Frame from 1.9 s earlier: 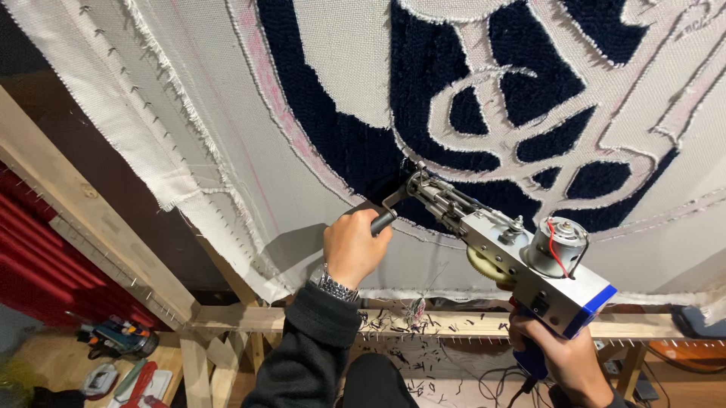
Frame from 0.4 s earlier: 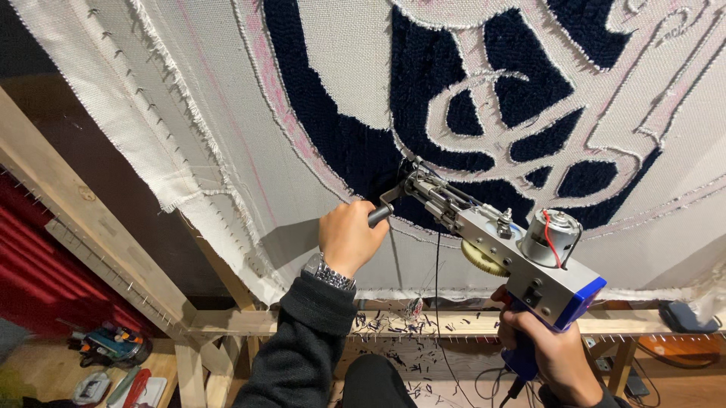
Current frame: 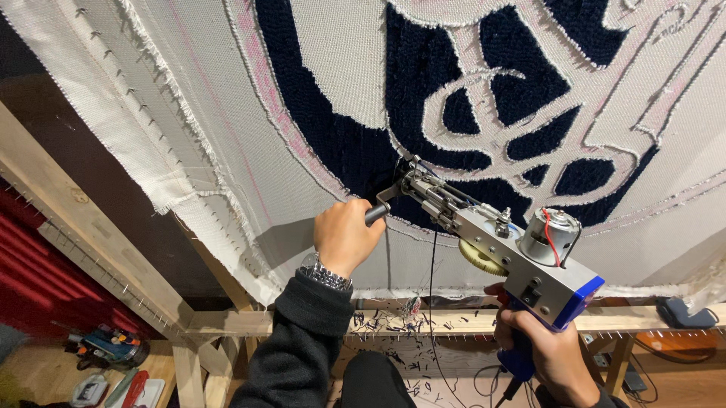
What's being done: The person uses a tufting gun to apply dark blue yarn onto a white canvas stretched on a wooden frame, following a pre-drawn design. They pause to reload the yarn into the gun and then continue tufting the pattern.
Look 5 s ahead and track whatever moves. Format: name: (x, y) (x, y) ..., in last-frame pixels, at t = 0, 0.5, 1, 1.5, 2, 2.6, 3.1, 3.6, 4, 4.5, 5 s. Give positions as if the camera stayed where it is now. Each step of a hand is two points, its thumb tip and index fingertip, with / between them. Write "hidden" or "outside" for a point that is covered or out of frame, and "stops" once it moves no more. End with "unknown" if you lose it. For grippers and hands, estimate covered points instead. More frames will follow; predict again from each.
silver and blue tufting gun: (508, 252) (512, 249) (516, 242) (532, 270) (554, 291) (567, 309) (554, 312) (543, 313) (546, 305) (526, 305) (519, 299)
navy yarn strand: (432, 283) (432, 283) (432, 283) (450, 272) (455, 279) (457, 281) (451, 289) (440, 297) (424, 317) (405, 307) (397, 296)
left hand: (377, 223)/(368, 236) (379, 221)/(368, 234) (378, 214)/(367, 229) (448, 254)/(455, 244) (466, 274)/(469, 268) (457, 298)/(455, 293) (451, 307)/(447, 302) (442, 321)/(447, 322) (456, 311)/(452, 303) (435, 288)/(424, 283) (427, 276)/(417, 280)
right hand: (507, 317)/(490, 298) (512, 317)/(500, 305) (516, 312)/(498, 290) (548, 386)/(544, 348) (564, 368)/(567, 339) (623, 375)/(617, 368) (605, 394)/(606, 401) outside/(592, 381) (584, 391)/(546, 357) (547, 387)/(526, 363) (536, 386)/(520, 361)

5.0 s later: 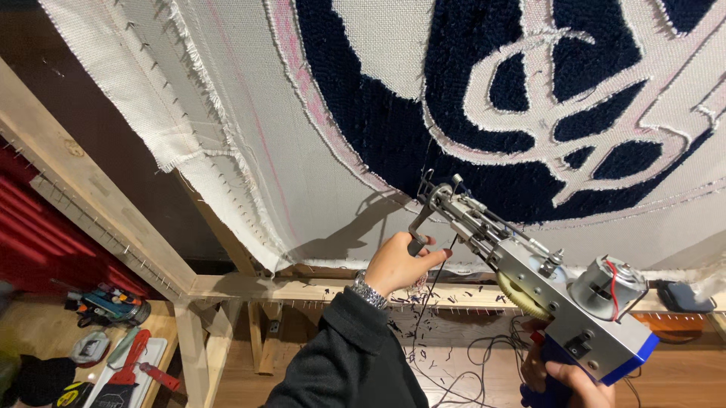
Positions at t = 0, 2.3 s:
silver and blue tufting gun: (542, 283) (589, 300)
navy yarn strand: (434, 281) (471, 276)
left hand: (447, 255)/(434, 258) (497, 256)/(501, 264)
right hand: (553, 370)/(534, 344) (594, 392)/(560, 348)

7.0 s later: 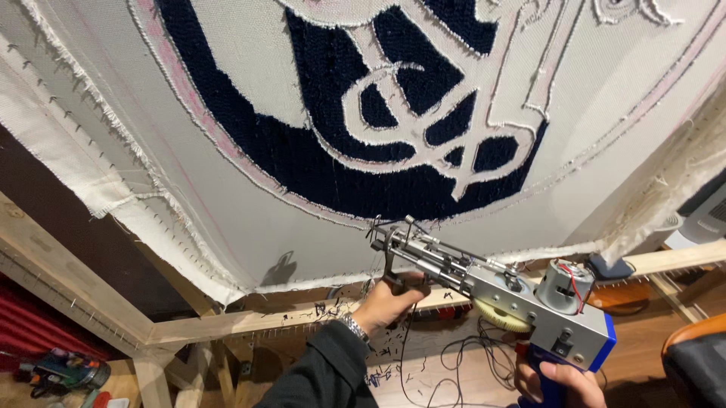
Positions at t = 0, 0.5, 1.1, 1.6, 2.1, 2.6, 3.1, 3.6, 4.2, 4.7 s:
silver and blue tufting gun: (510, 304) (508, 248) (483, 202) (483, 201) (528, 223) (532, 280) (393, 226) (299, 298) (379, 375) (374, 390)
navy yarn strand: (408, 334) (414, 304) (430, 321) (450, 341) (444, 387) outside outside outside stops
left hand: (423, 302)/(426, 280) (427, 255)/(427, 256) (379, 217)/(385, 212) (364, 214)/(375, 221) (383, 225)/(377, 235) (393, 271)/(388, 287) (342, 297)/(360, 233) (392, 232)/(369, 264) (447, 369)/(421, 381) (426, 404)/outside

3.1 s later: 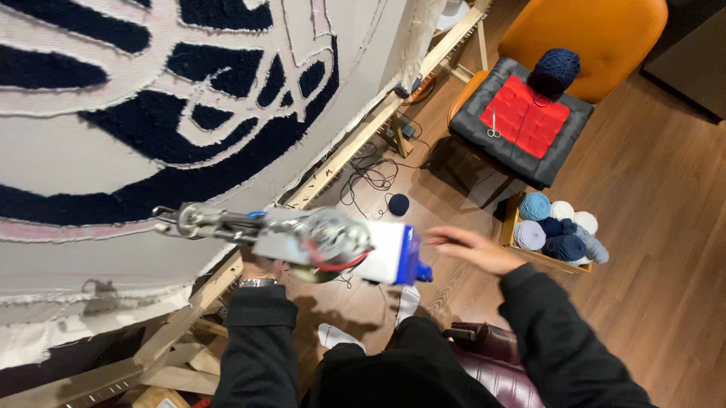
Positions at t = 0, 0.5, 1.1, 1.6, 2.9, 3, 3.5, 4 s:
silver and blue tufting gun: (306, 241) (271, 301) (324, 269) (321, 269) (347, 271) (347, 271) (330, 263) (320, 260)
small navy yarn ball: (398, 204) (398, 204) (398, 204) (398, 204) (398, 204) (398, 204) (396, 221) (458, 213)
navy yarn strand: (372, 241) (376, 239) (376, 239) (376, 239) (375, 232) (378, 225) (371, 241) (365, 238)
left hand: (312, 300)/(294, 263) (287, 211)/(288, 241) (356, 233)/(346, 250) (352, 251)/(344, 263) (373, 243)/(375, 247) (373, 243)/(373, 247) (358, 245)/(352, 257) (347, 245)/(341, 257)
right hand: (442, 253)/(429, 236) (386, 340)/(382, 343) (403, 234)/(402, 236) (394, 250)/(395, 249) (376, 230)/(371, 230) (384, 218)/(380, 216) (394, 232)/(389, 217) (392, 227)/(395, 216)

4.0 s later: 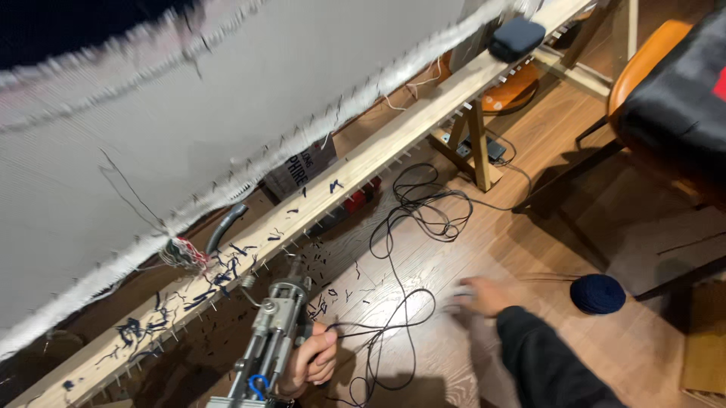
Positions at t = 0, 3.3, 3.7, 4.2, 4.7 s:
silver and blue tufting gun: (263, 368) (414, 167) (428, 183) (417, 216) (350, 131)
navy yarn strand: (380, 326) (286, 325) (295, 355) (415, 308) outside
left hand: (336, 338)/(317, 366) (242, 212)/(254, 215) (248, 234)/(272, 247) (265, 289)/(270, 310) (218, 259)/(224, 260)
right hand: (443, 302)/(449, 281) outside (238, 242)/(248, 233) (538, 73)/(534, 71) (491, 271)/(479, 240)

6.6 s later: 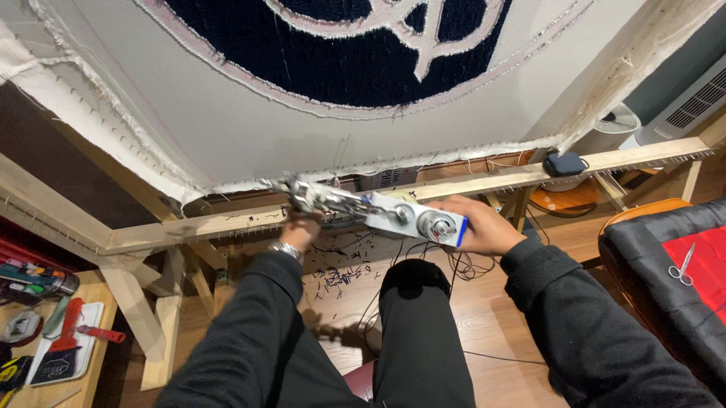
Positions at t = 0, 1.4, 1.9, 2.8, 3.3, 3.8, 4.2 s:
silver and blue tufting gun: (386, 213) (435, 292) stops
navy yarn strand: hidden (498, 233) (535, 244) (416, 172) (433, 180) (425, 185) (414, 191)
thin wire needle threader: (340, 155) (340, 155) (340, 155) hidden hidden (339, 167) (335, 183)
left hand: (329, 214)/(325, 215) (321, 279)/(326, 269) (336, 232)/(341, 227) (373, 168)/(364, 167) (361, 144)/(356, 143) (345, 151)/(345, 152) (330, 193)/(333, 191)
right hand: (440, 254)/(426, 214) (508, 240)/(503, 235) (536, 245)/(544, 243) (427, 178)/(425, 184) (445, 185)/(438, 187) (436, 192)/(428, 193) (426, 199)/(418, 199)

